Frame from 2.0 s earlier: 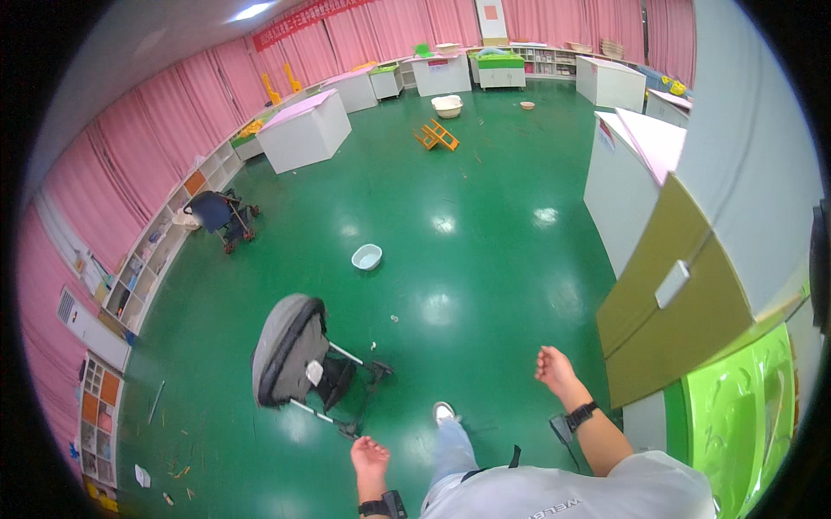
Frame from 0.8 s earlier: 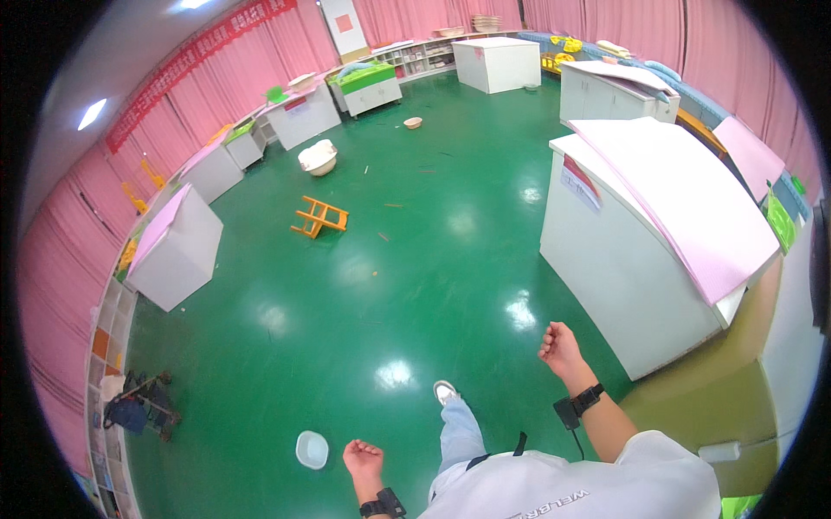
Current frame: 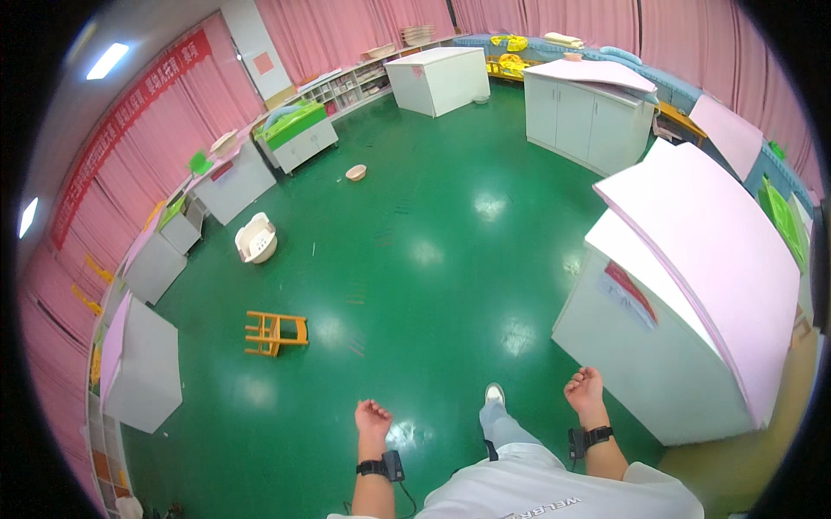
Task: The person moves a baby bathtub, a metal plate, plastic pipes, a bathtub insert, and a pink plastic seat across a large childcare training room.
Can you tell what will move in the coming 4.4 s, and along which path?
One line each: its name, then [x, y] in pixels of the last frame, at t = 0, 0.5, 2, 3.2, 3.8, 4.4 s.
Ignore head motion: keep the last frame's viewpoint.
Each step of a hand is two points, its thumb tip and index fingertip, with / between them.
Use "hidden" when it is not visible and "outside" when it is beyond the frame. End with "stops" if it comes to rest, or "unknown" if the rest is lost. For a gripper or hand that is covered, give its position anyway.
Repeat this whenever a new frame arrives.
left hand: [368, 400]/[371, 402] [342, 307]/[343, 308] [347, 153]/[348, 151] [340, 115]/[341, 115] [342, 97]/[342, 98] [338, 92]/[339, 92]
right hand: [587, 367]/[584, 372] [495, 207]/[493, 212] [435, 104]/[433, 105] [386, 77]/[386, 77] [390, 78]/[389, 79] [371, 73]/[370, 73]

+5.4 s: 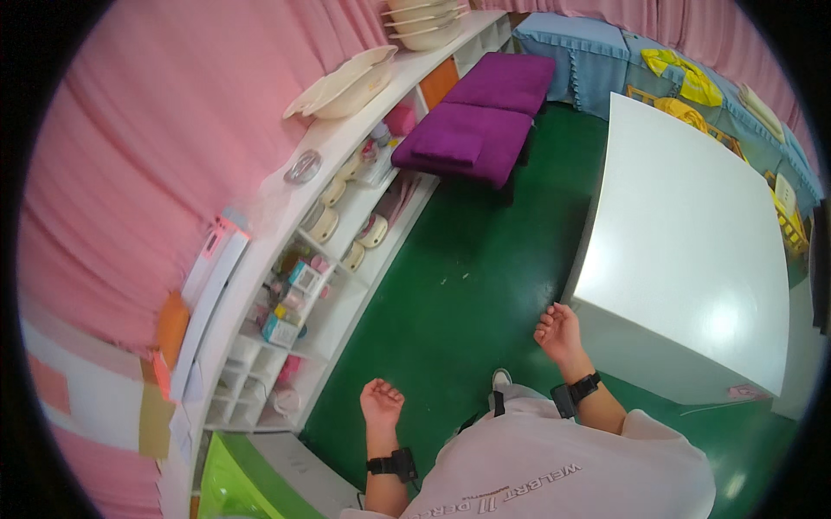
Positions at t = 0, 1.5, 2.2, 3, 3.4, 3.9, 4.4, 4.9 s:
left hand: [374, 382]/[379, 386] [468, 120]/[466, 121] [524, 76]/[523, 77] [545, 60]/[546, 61] [571, 59]/[572, 60] [626, 65]/[626, 66] [685, 91]/[685, 91] [733, 120]/[733, 121]
right hand: [555, 305]/[554, 314] [595, 115]/[592, 117] [607, 82]/[603, 83] [622, 76]/[619, 76] [650, 90]/[646, 89] [685, 102]/[683, 101] [732, 134]/[729, 131] [768, 172]/[766, 170]

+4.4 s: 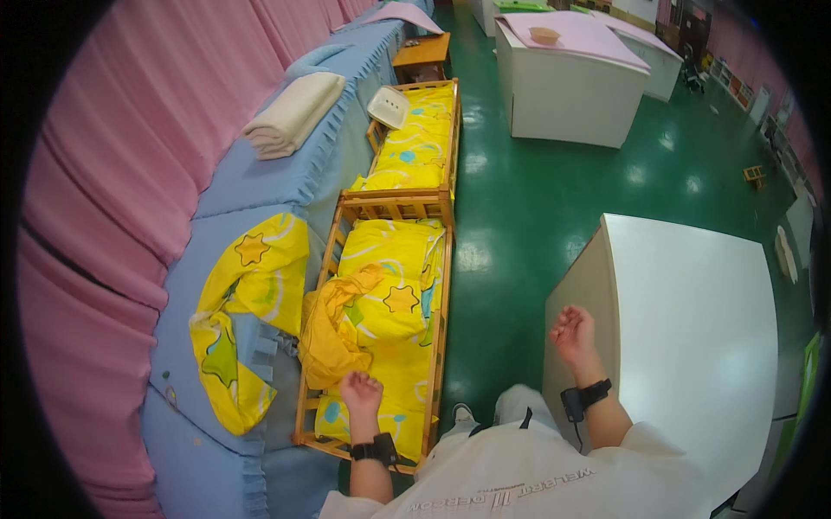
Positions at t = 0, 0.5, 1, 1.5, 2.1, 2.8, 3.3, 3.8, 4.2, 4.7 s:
white slotted bathtub insert: [388, 106] [388, 106] [388, 106] [388, 106] [388, 106] [388, 110] [394, 100] [403, 60] [450, 50] [496, 104]
left hand: [351, 375]/[357, 378] [397, 226]/[403, 226] [402, 166]/[407, 165] [404, 118]/[407, 118] [393, 110]/[394, 119] [382, 140]/[380, 149] [388, 131]/[387, 139] [410, 95]/[407, 96] [486, 83]/[481, 82] [549, 129]/[548, 134]
right hand: [572, 309]/[568, 316] [559, 188]/[557, 191] [534, 122]/[532, 124] [515, 87]/[513, 88] [484, 79]/[482, 80] [468, 100]/[467, 104] [468, 101]/[469, 104] [435, 85]/[438, 94] [408, 91]/[418, 107] [422, 135]/[421, 148]

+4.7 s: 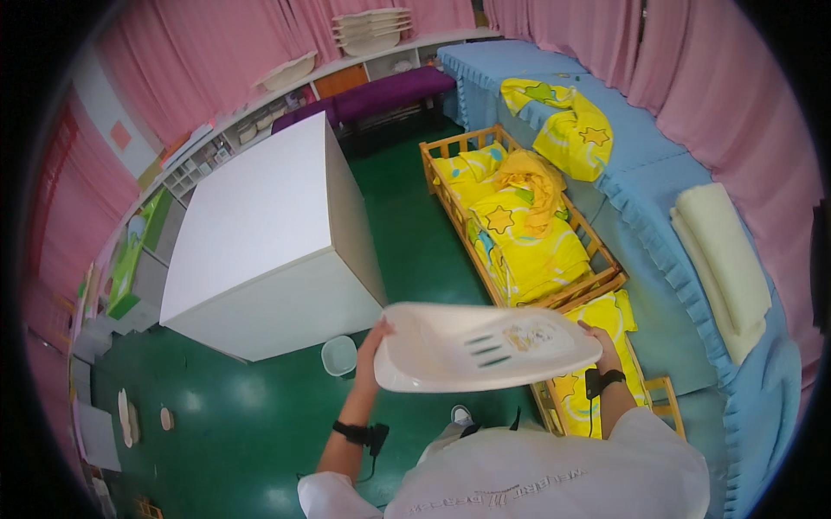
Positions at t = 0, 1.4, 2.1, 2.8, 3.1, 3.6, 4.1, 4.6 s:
white slotted bathtub insert: [487, 346] [384, 94] [354, 74] [308, 86] [284, 99] [248, 118] [250, 101] [262, 70]
left hand: [391, 341]/[391, 326] [344, 98]/[346, 104] [320, 75]/[326, 77] [283, 101]/[279, 107] [266, 118]/[265, 124] [226, 137]/[224, 141] [227, 118]/[228, 119] [241, 81]/[243, 82]
right hand: [590, 332]/[580, 324] [461, 105]/[463, 101] [409, 74]/[407, 78] [345, 74]/[343, 79] [309, 82]/[306, 85] [270, 99]/[269, 100] [276, 87]/[279, 85] [288, 58]/[290, 58]

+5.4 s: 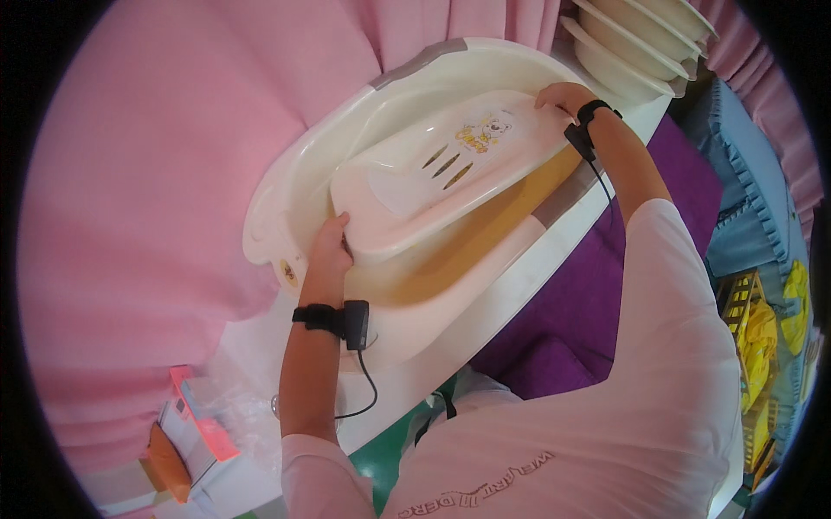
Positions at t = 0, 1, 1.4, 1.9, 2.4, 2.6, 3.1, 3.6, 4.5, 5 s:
white slotted bathtub insert: [448, 169] [433, 187] [440, 193] [440, 193] hidden hidden hidden hidden hidden hidden
left hand: [349, 211]/[358, 210] [390, 225]/[380, 238] [280, 305]/[301, 305] [382, 408]/[391, 413] [589, 437]/[590, 442] [624, 439]/[623, 444] [699, 368]/[699, 372] [780, 295]/[780, 300] [798, 361]/[797, 363] [783, 400]/[782, 401]
right hand: [541, 101]/[540, 99] [518, 123]/[516, 120] [615, 161]/[596, 158] [593, 487]/[588, 482] outside outside [717, 451]/[717, 446] [778, 376]/[778, 370] [767, 417]/[766, 416] [751, 465]/[751, 463]

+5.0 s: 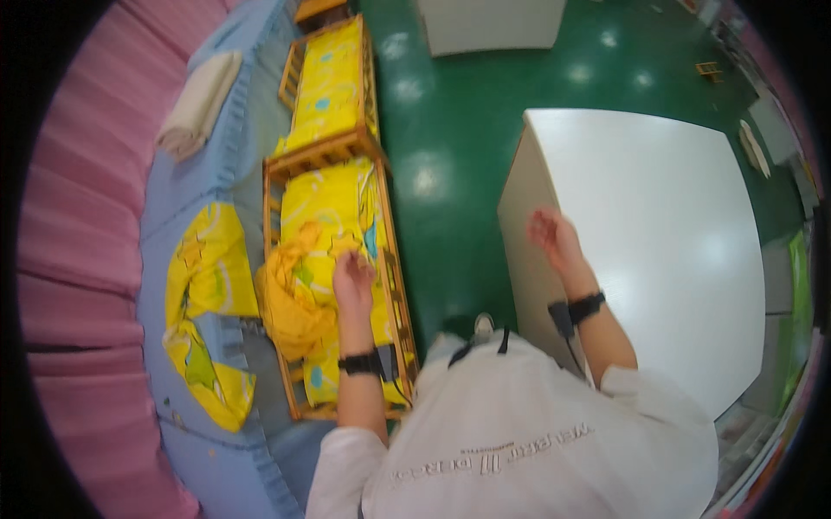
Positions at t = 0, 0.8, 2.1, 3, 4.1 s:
left hand: [346, 254]/[352, 254] [339, 39]/[342, 37] outside outside outside
right hand: [546, 216]/[537, 214] [500, 38]/[496, 39] outside outside [358, 2]/[358, 5]

